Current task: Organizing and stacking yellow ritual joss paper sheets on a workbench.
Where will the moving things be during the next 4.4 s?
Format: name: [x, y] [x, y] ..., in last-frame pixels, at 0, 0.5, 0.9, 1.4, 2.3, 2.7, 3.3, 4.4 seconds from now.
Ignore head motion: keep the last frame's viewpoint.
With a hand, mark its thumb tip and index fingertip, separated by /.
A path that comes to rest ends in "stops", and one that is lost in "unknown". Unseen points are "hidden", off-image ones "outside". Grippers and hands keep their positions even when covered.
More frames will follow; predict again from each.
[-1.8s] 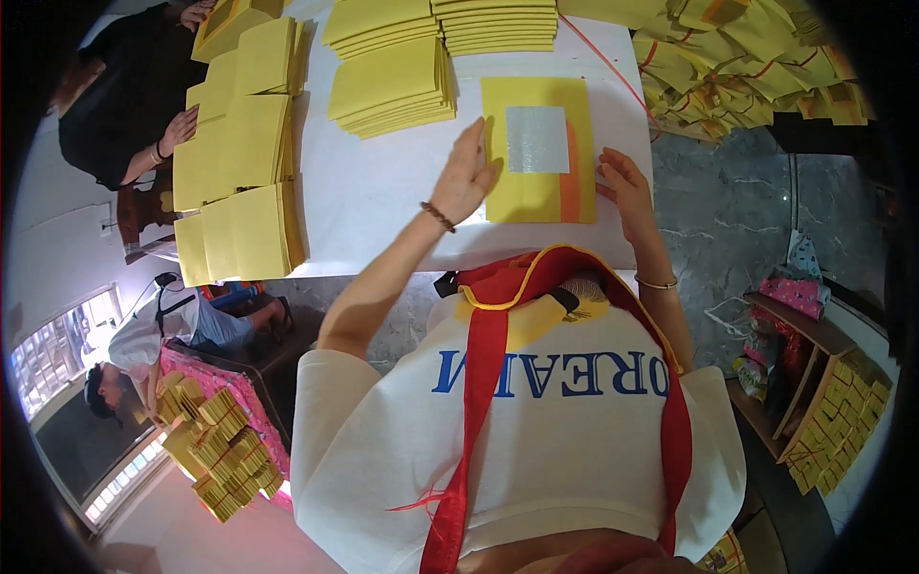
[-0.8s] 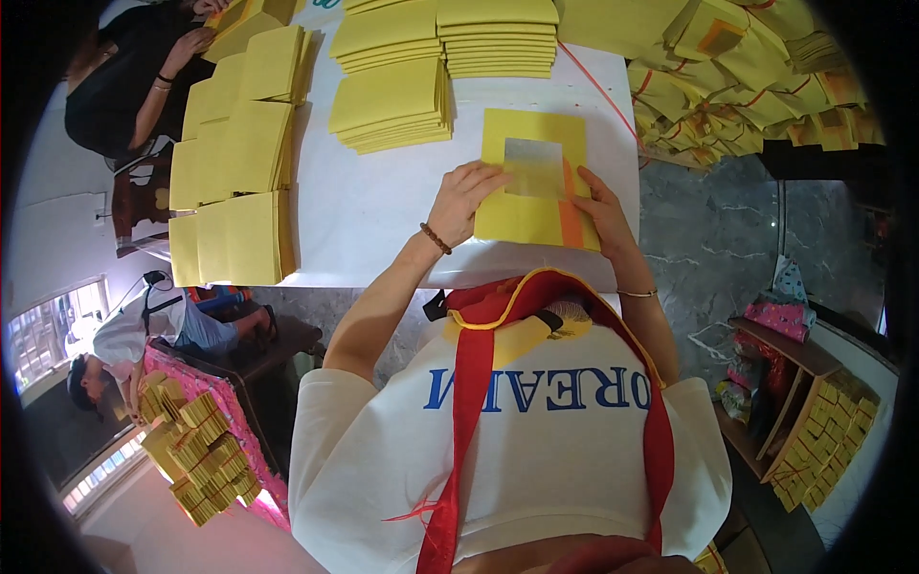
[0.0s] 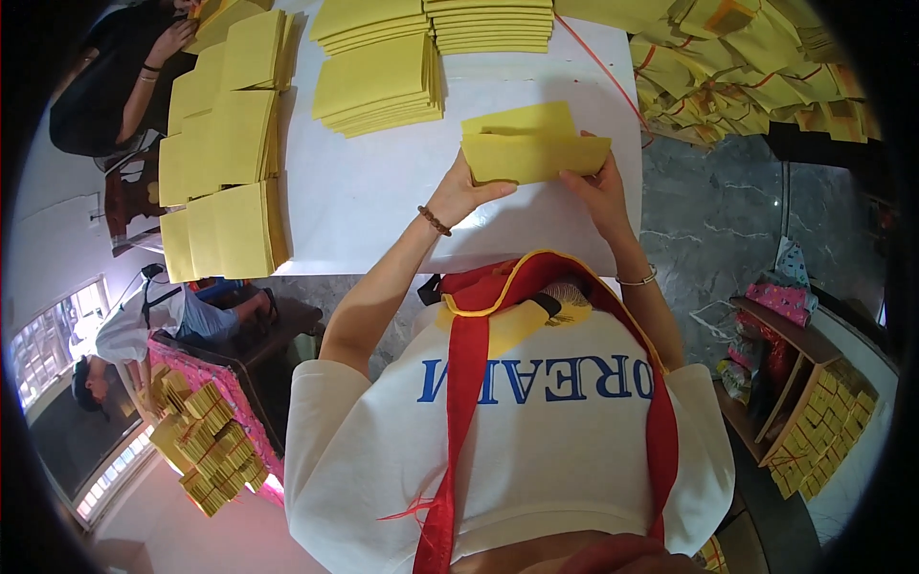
thin yellow joss paper packet with silver foil: [533, 151] [555, 157] [547, 149] [555, 144] [534, 183] [537, 163] [530, 161] [529, 161]
left hand: [508, 182]/[500, 141] [497, 127]/[496, 62] [487, 125]/[492, 102] [496, 130]/[496, 106] [480, 210]/[503, 200] [491, 181]/[484, 184] [490, 169]/[473, 140] [550, 194]/[546, 155]
right hand: [565, 172]/[575, 138] [585, 202]/[591, 199] [644, 213]/[638, 156] [599, 180]/[597, 167] [584, 227]/[588, 205] [572, 188]/[571, 169] [571, 178]/[574, 157] [549, 171]/[555, 142]

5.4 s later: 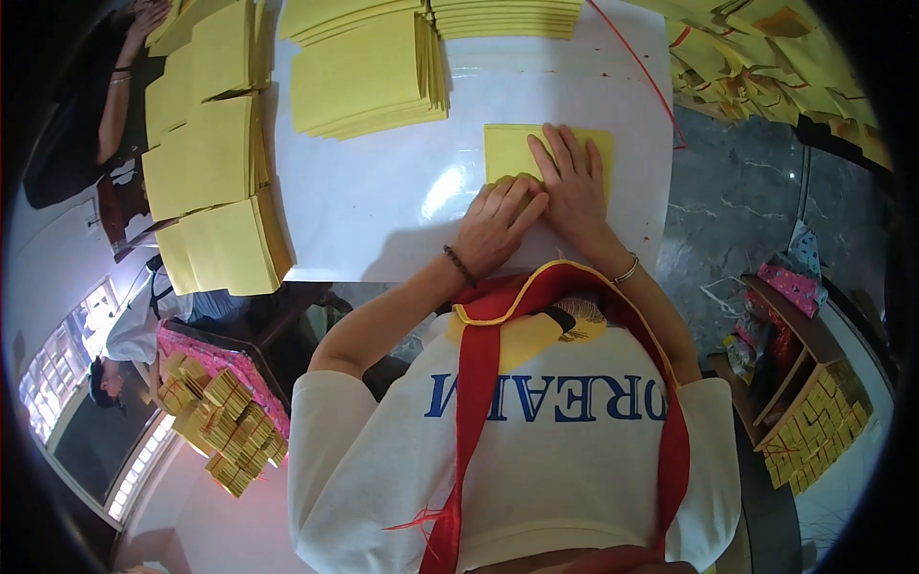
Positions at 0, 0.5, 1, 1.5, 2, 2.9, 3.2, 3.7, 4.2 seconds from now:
thin yellow joss paper packet with silver foil: [547, 164] [549, 167] [567, 186] [524, 153] [361, 57] hidden hidden hidden hidden
stack of folded yellow joss paper: [368, 75] [368, 75] [368, 75] [368, 75] [368, 75] [386, 72] [381, 93] [412, 139] [432, 160]
left hand: [517, 223]/[544, 196] [529, 197]/[539, 176] [538, 213]/[555, 190] [493, 183]/[515, 148] [331, 86]/[344, 54] [354, 79]/[346, 79] [358, 120]/[359, 88] [397, 179]/[362, 110] [370, 158]/[363, 107]
right hand: [538, 180]/[536, 143] [615, 188]/[611, 170] [608, 200]/[608, 165] [589, 173]/[579, 131] [530, 122]/[519, 103] [422, 64]/[458, 30] [440, 84]/[471, 32] [454, 161]/[469, 84] [511, 140]/[467, 136]

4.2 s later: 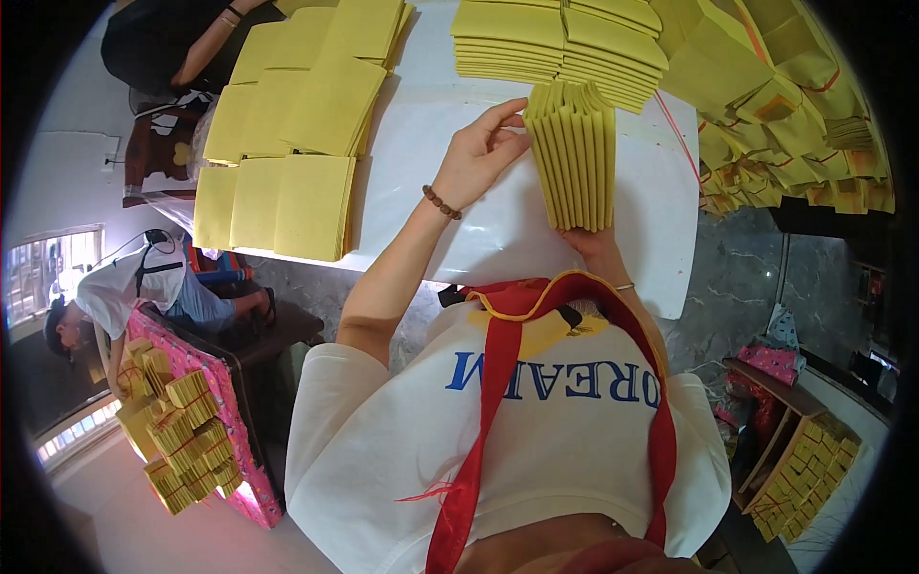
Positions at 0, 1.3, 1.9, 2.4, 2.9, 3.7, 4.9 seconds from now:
stack of folded yellow joss paper: [572, 155] [553, 161] [550, 138] [511, 97] [529, 97] stops
left hand: [523, 140]/[521, 104] [535, 137]/[507, 125] [477, 108]/[485, 119] [471, 100]/[459, 92] [438, 94]/[425, 98] [710, 16]/outside [708, 65]/[752, 47]

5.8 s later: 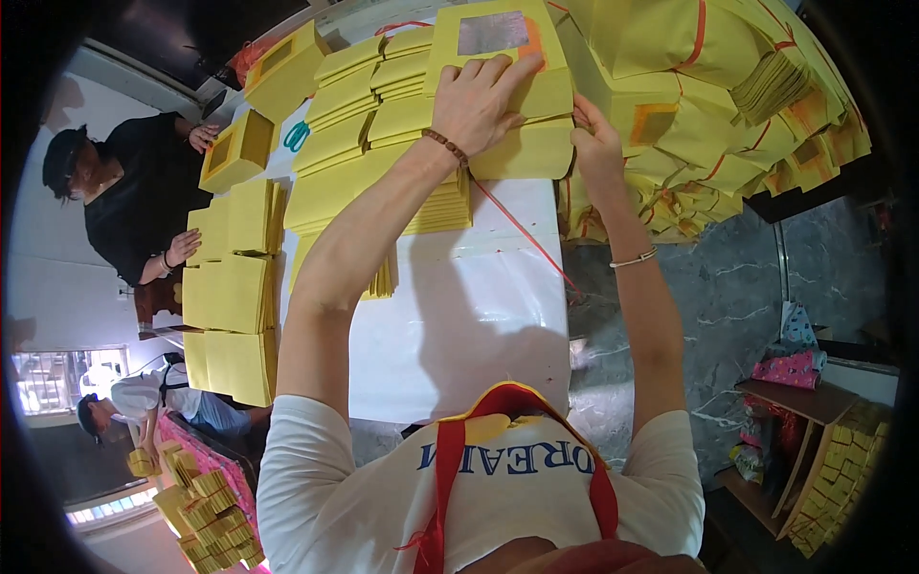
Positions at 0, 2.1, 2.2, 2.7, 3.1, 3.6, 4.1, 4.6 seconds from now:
thick stack of unfolded joss paper with silver foil: [494, 50] [495, 53] [492, 53] [494, 54] [494, 49] [486, 32] [496, 6] [473, 353]
left hand: [518, 122]/[537, 62] [524, 112]/[538, 54] [526, 112]/[538, 55] [529, 112]/[535, 46] [531, 117]/[533, 44] [516, 74]/[519, 4] [526, 69]/[631, 36] [467, 378]/[433, 303]
right hand: [574, 132]/[566, 98] [562, 98]/[560, 96] [563, 96]/[562, 95] [562, 93]/[559, 87] [568, 91]/[563, 87] [570, 48]/[524, 48] [570, 7]/outside [543, 308]/[503, 297]

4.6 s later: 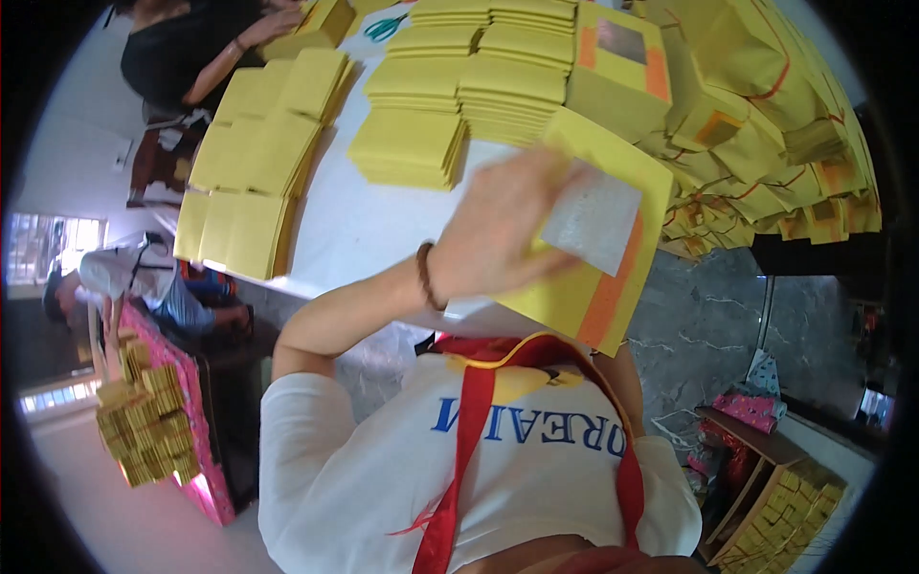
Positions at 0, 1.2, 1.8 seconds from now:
thick stack of unfolded joss paper with silver foil: [589, 230] [538, 249] [540, 255]
left hand: [565, 260]/[584, 163] [503, 220]/[492, 204] [510, 229]/[500, 210]
right hand: [617, 231]/[581, 213] [603, 234]/[577, 226] [586, 243]/[583, 228]

